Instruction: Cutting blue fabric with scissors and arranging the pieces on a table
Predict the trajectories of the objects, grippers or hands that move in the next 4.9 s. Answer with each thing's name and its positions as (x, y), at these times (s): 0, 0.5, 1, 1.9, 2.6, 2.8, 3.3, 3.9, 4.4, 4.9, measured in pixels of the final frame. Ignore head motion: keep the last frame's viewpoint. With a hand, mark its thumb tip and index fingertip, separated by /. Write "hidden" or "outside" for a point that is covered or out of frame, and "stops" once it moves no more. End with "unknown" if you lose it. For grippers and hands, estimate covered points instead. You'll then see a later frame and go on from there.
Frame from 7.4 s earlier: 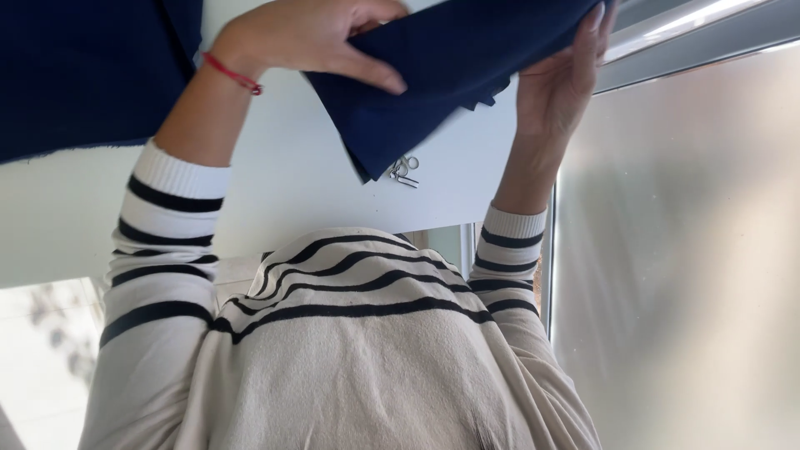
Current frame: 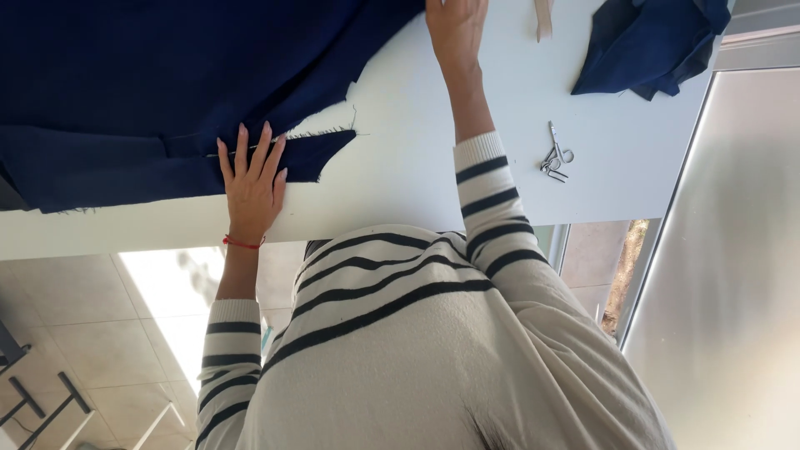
large blue fabric panel: hidden (155, 75) (114, 86) (30, 108) stops
long blue and black fabric strip: (138, 172) (138, 172) (138, 172) (145, 167) (152, 167) (152, 168) (150, 169) (153, 169) (166, 168) (169, 165)
left hand: (286, 165)/(288, 133) (256, 57)/(262, 25) unknown

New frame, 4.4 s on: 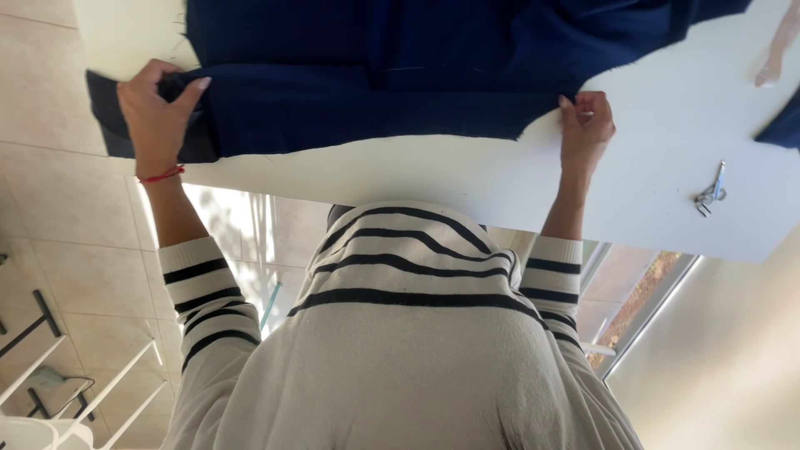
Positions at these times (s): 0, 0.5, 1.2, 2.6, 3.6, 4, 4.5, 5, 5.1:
large blue fabric panel: (431, 37) (431, 37) (431, 37) (431, 37) (431, 37) (431, 37) (513, 36) (470, 44) (427, 49)
long blue and black fabric strip: (319, 110) (324, 108) (323, 106) (335, 143) (423, 153) (464, 158) stops
left hand: (208, 76)/(186, 79) (211, 73)/(190, 81) (210, 73)/(190, 82) (227, 125)/(234, 139) (339, 146)/(333, 134) (282, 90)/(265, 76) (315, 34)/outside (249, 19)/outside (197, 25)/(172, 7)
right hand: (566, 99)/(575, 104) (568, 96)/(576, 107) (567, 98)/(575, 106) (593, 133)/(597, 140) (750, 195)/(742, 203) (568, 145)/(601, 132) (579, 138)/(606, 119) stops

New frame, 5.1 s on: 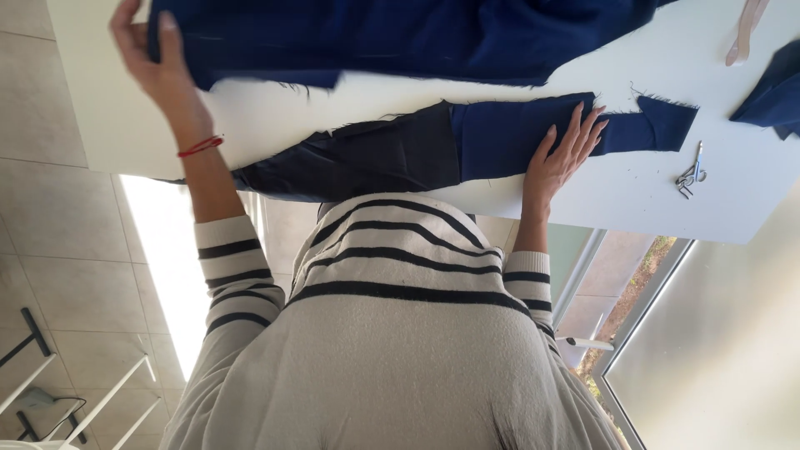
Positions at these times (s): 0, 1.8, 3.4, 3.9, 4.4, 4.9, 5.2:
small navy fabric piece: (772, 95) (772, 95) (792, 88) (799, 78) outside outside outside
large blue fabric panel: (400, 37) (553, 103) stops
long blue and black fabric strip: (444, 145) (205, 109) hidden hidden hidden (696, 214) (698, 194)
right hand: (557, 127)/(581, 105) (445, 148)/(445, 125) (787, 66)/(776, 75) unknown

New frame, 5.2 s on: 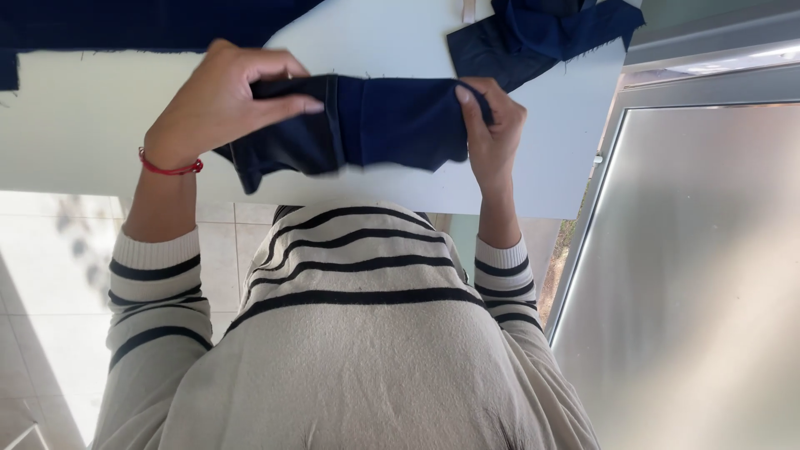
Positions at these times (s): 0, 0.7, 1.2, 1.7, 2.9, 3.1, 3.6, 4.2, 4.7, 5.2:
long blue and black fabric strip: (356, 122) (342, 116) (347, 120) (341, 135) (344, 123) (346, 121) (346, 119) (344, 119) (338, 118) (347, 112)
small metal scissors: (486, 140) (480, 152) (458, 167) (406, 149) hidden hidden hidden hidden (380, 181) (397, 185)
left hand: (322, 109)/(310, 100) (333, 99)/(314, 110) (348, 125)/(347, 113) (339, 143)/(347, 129) (337, 119)/(340, 117) (337, 115)/(336, 122) (331, 117)/(330, 126) (331, 123)/(331, 122) (380, 147)/(396, 139) (385, 163)/(394, 153)
right hand: (462, 87)/(455, 90) (479, 155)/(483, 140) (472, 145)/(463, 145) (358, 135)/(371, 126) (373, 130)/(361, 137) (359, 134)/(361, 126) (341, 147)/(341, 138) (346, 143)/(348, 125) (394, 136)/(379, 109) (396, 131)/(384, 109)

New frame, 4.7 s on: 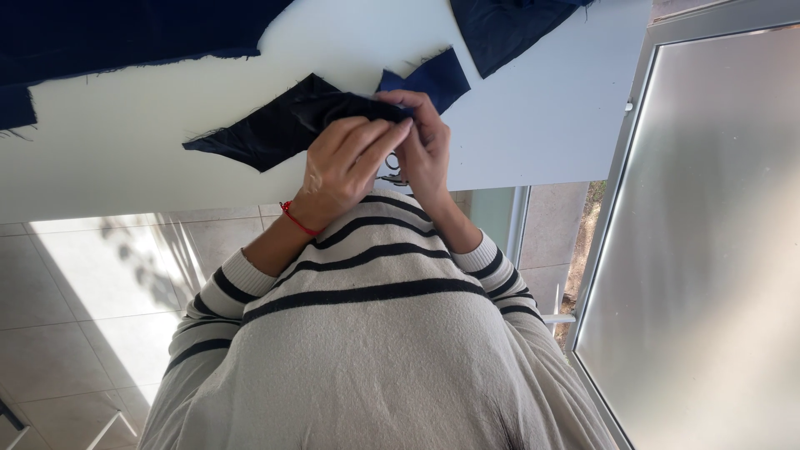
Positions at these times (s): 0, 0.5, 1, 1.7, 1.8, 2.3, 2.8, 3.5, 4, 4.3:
long blue and black fabric strip: (344, 110) (352, 101) (363, 122) (363, 121) (363, 121) (360, 113) (354, 116) (351, 100) (356, 103) (352, 93)
small metal scissors: (395, 169) (413, 169) (436, 168) (441, 169) (441, 169) (437, 165) (425, 148) (416, 167) (419, 165) (412, 167)
left hand: (390, 135)/(406, 125) (397, 151)/(406, 139) (334, 118)/(329, 110) (312, 100)/(327, 74) (312, 100)/(328, 75) (302, 89)/(315, 74) (380, 142)/(368, 131) (379, 142)/(378, 118) (352, 116)/(357, 116) (353, 119)/(370, 121)
right hand: (404, 119)/(385, 93) (406, 112)/(391, 90) (424, 107)/(420, 122) (434, 104)/(429, 122) (434, 104)/(428, 121) (434, 102)/(434, 124) (411, 99)/(416, 101) (387, 131)/(387, 129) (389, 128)/(391, 119) (388, 123)/(387, 116)

